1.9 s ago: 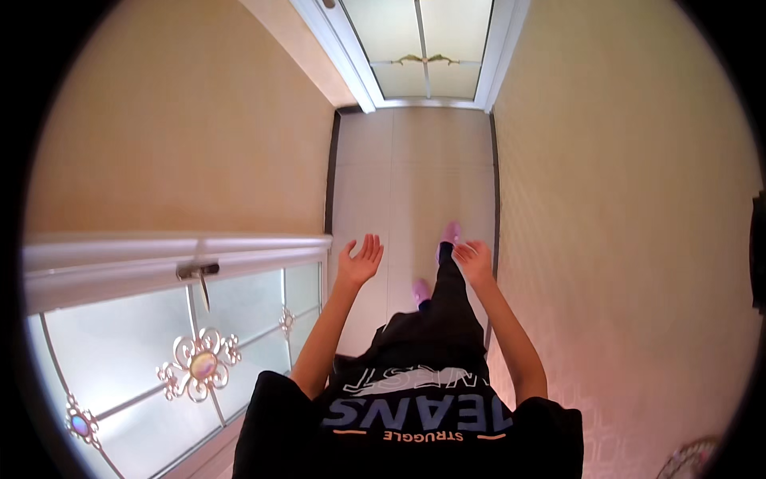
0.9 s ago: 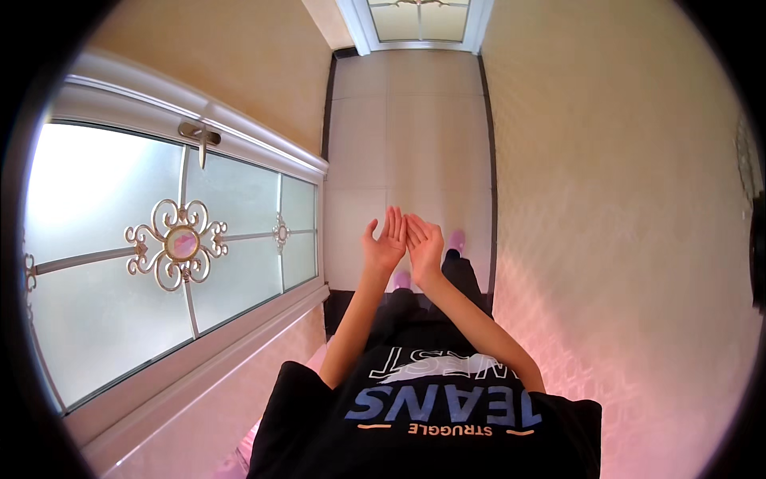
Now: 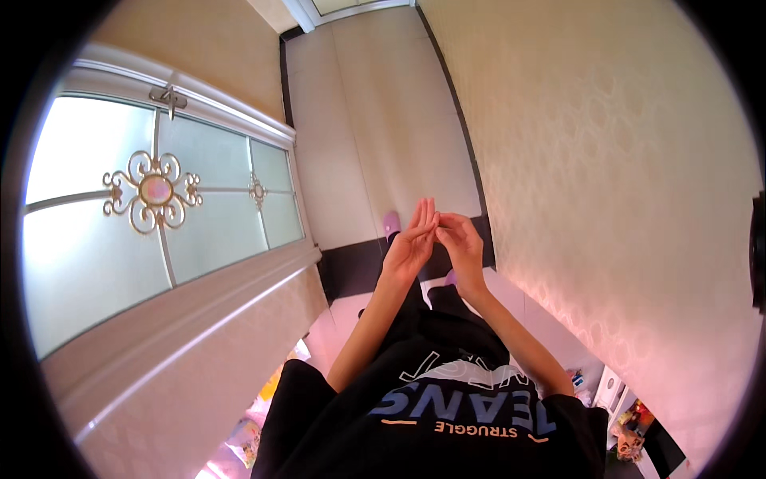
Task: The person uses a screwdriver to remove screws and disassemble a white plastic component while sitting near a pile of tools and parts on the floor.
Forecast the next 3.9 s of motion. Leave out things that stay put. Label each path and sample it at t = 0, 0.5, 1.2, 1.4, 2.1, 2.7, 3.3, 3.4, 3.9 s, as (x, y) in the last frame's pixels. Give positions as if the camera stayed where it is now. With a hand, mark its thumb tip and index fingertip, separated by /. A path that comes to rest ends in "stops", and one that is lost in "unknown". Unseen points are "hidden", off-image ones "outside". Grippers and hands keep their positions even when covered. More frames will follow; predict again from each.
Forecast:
left hand: (424, 226)/(425, 199) (463, 313)/(449, 282) (453, 364)/(442, 337) (460, 369)/(453, 344) (557, 401)/(555, 378) (600, 408)/(605, 394) (621, 425)/(622, 424) (622, 431)/(623, 430) (629, 442)/(628, 441)
right hand: (440, 230)/(440, 218) (476, 322)/(471, 323) (465, 375)/(459, 378) (469, 383)/(465, 385) (560, 410)/(556, 412) (602, 414)/(602, 411) (610, 433)/(610, 433) (610, 439)/(609, 438) (612, 452)/(614, 448)

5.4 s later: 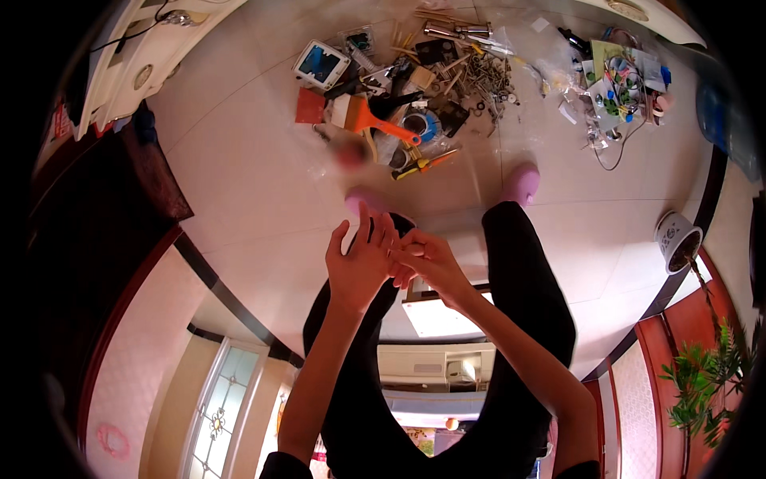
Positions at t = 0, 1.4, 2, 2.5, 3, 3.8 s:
left hand: (348, 226)/(367, 207) (365, 226)/(369, 223) (430, 258)/(450, 235) (417, 437)/(461, 424) (437, 443)/(460, 431) (434, 407)/(444, 403)
right hand: (398, 252)/(398, 255) (454, 303)/(436, 282) (446, 284)/(438, 270) (498, 283)/(489, 269) (498, 283)/(485, 267) (491, 291)/(482, 277)

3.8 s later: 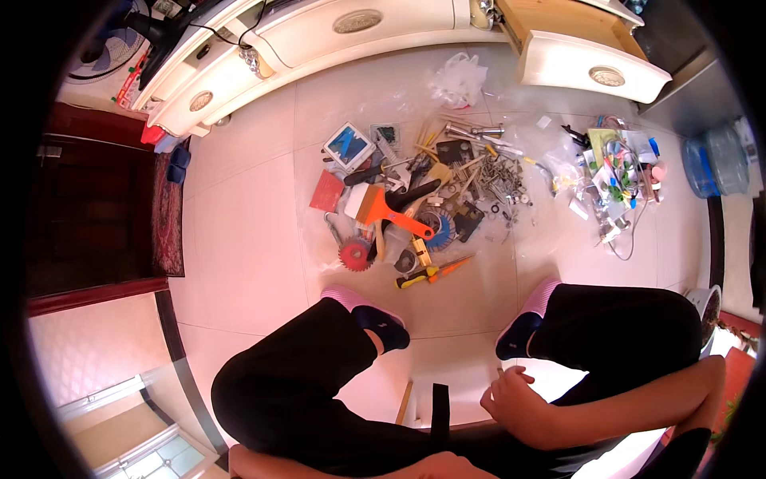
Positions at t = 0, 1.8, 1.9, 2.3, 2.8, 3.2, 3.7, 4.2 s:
translucent plastic bag: (456, 83) (456, 83) (456, 83) (456, 83) (456, 83) (447, 85) (435, 196) (445, 225)
left hand: outside (392, 251)/(403, 239) (394, 250)/(404, 239) (410, 204)/(420, 200) (421, 287)/(427, 279) (406, 273)/(409, 263) (435, 243)/(434, 232) (404, 250)/(408, 234)
right hand: (516, 404)/(502, 387) (493, 412)/(476, 392) (494, 413)/(476, 395) (474, 362)/(469, 351) (505, 128)/(510, 124) (470, 76)/(475, 76) (478, 230)/(479, 237) (504, 245)/(507, 252)

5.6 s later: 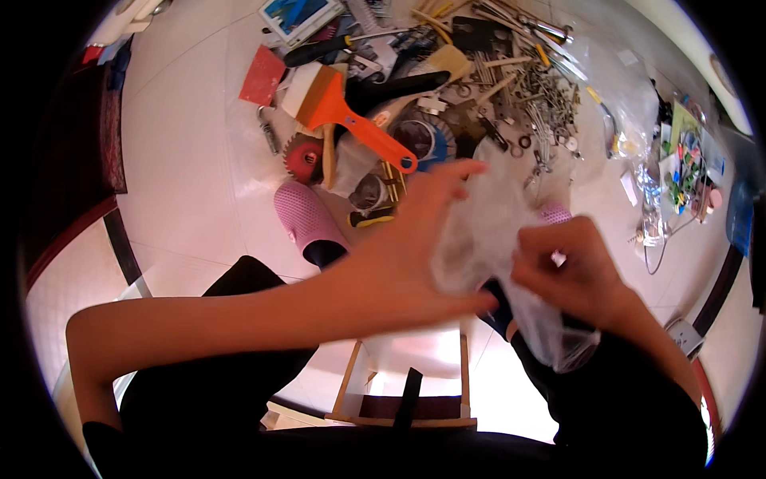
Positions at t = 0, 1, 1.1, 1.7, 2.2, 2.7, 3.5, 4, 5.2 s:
translucent plastic bag: (500, 245) (470, 283) (473, 279) (442, 225) (432, 201) (469, 203) (464, 270) (483, 250) (462, 244)
left hand: (480, 276)/(476, 177) (404, 318)/(414, 299) (403, 310)/(413, 291) (396, 258)/(398, 236) (392, 274)/(383, 236) (388, 280)/(406, 203) (365, 281)/(394, 259) (411, 270)/(408, 251) (335, 265)/(348, 250)
right hand: (523, 268)/(548, 270) (529, 285)/(540, 282) (531, 282)/(543, 279) (484, 278)/(492, 234) (502, 264)/(510, 263) (529, 296)/(531, 285) (525, 358)/(549, 345) (524, 380)/(556, 366) (524, 268)/(520, 257)

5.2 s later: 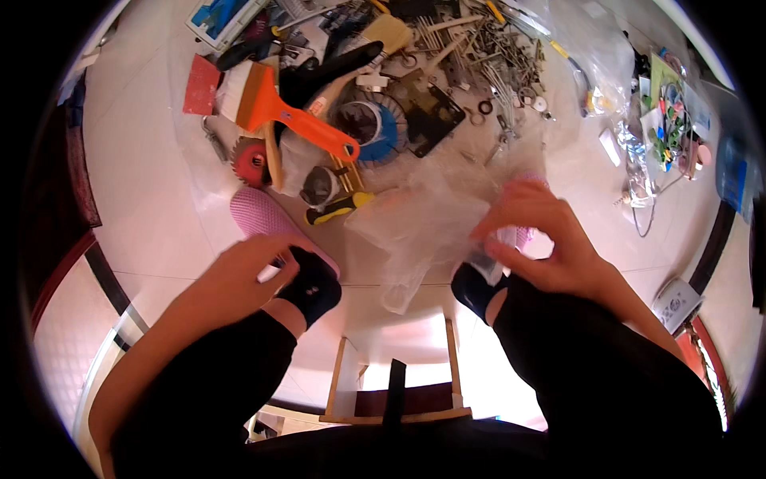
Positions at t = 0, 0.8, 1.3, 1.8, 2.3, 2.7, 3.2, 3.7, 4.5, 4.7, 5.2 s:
translucent plastic bag: (421, 230) (437, 231) stops
white plastic component: (372, 83) (372, 83) (372, 83) (372, 83) (372, 81) (375, 197) (350, 220) (423, 311) (241, 195) hidden hidden
left hand: (289, 273)/(301, 255) (466, 92)/(466, 84) (461, 105)/(460, 100) (269, 242)/(278, 224) (331, 166)/(342, 150) (349, 146)/(381, 169) (346, 186)/(369, 206) (427, 274)/(430, 300) (266, 216)/(276, 191) unknown
right hand: (492, 251)/(487, 238) (474, 124)/(475, 114) (476, 119)/(476, 110) (459, 126)/(457, 109) (380, 93)/(386, 73) (405, 204)/(392, 169) (378, 130)/(366, 87) (273, 56)/(276, 35) unknown

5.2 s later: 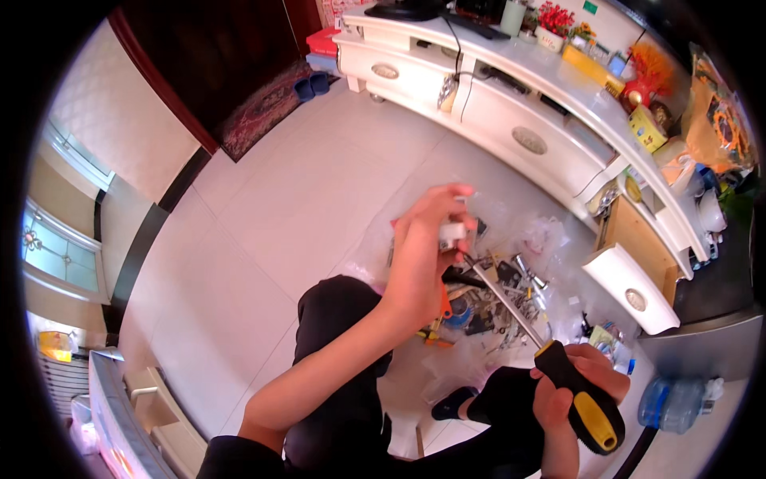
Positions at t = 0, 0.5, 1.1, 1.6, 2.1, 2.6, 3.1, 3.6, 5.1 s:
white plastic component: (451, 235) (468, 235) (451, 226) (431, 210) (434, 205) (425, 196) (422, 190) (430, 184) (402, 183)
large black and yellow screwdriver: (565, 377) (535, 375) (523, 367) (542, 358) (547, 333) (549, 327) (540, 315) (520, 318) (511, 293)
left hand: (455, 207)/(459, 193) (472, 197)/(475, 194) (456, 190)/(460, 188) (462, 190)/(468, 191) (472, 202)/(458, 189) (461, 191)/(447, 184) (446, 171)/(439, 177) (420, 156)/(439, 177) (398, 150)/(407, 163)
right hand: (534, 405)/(585, 363) (506, 413)/(561, 389) (490, 409)/(535, 383) (510, 383)/(542, 351) (518, 341)/(543, 312) (522, 343)/(565, 306) (523, 340)/(549, 320) (507, 341)/(538, 329) (537, 299)/(511, 304)

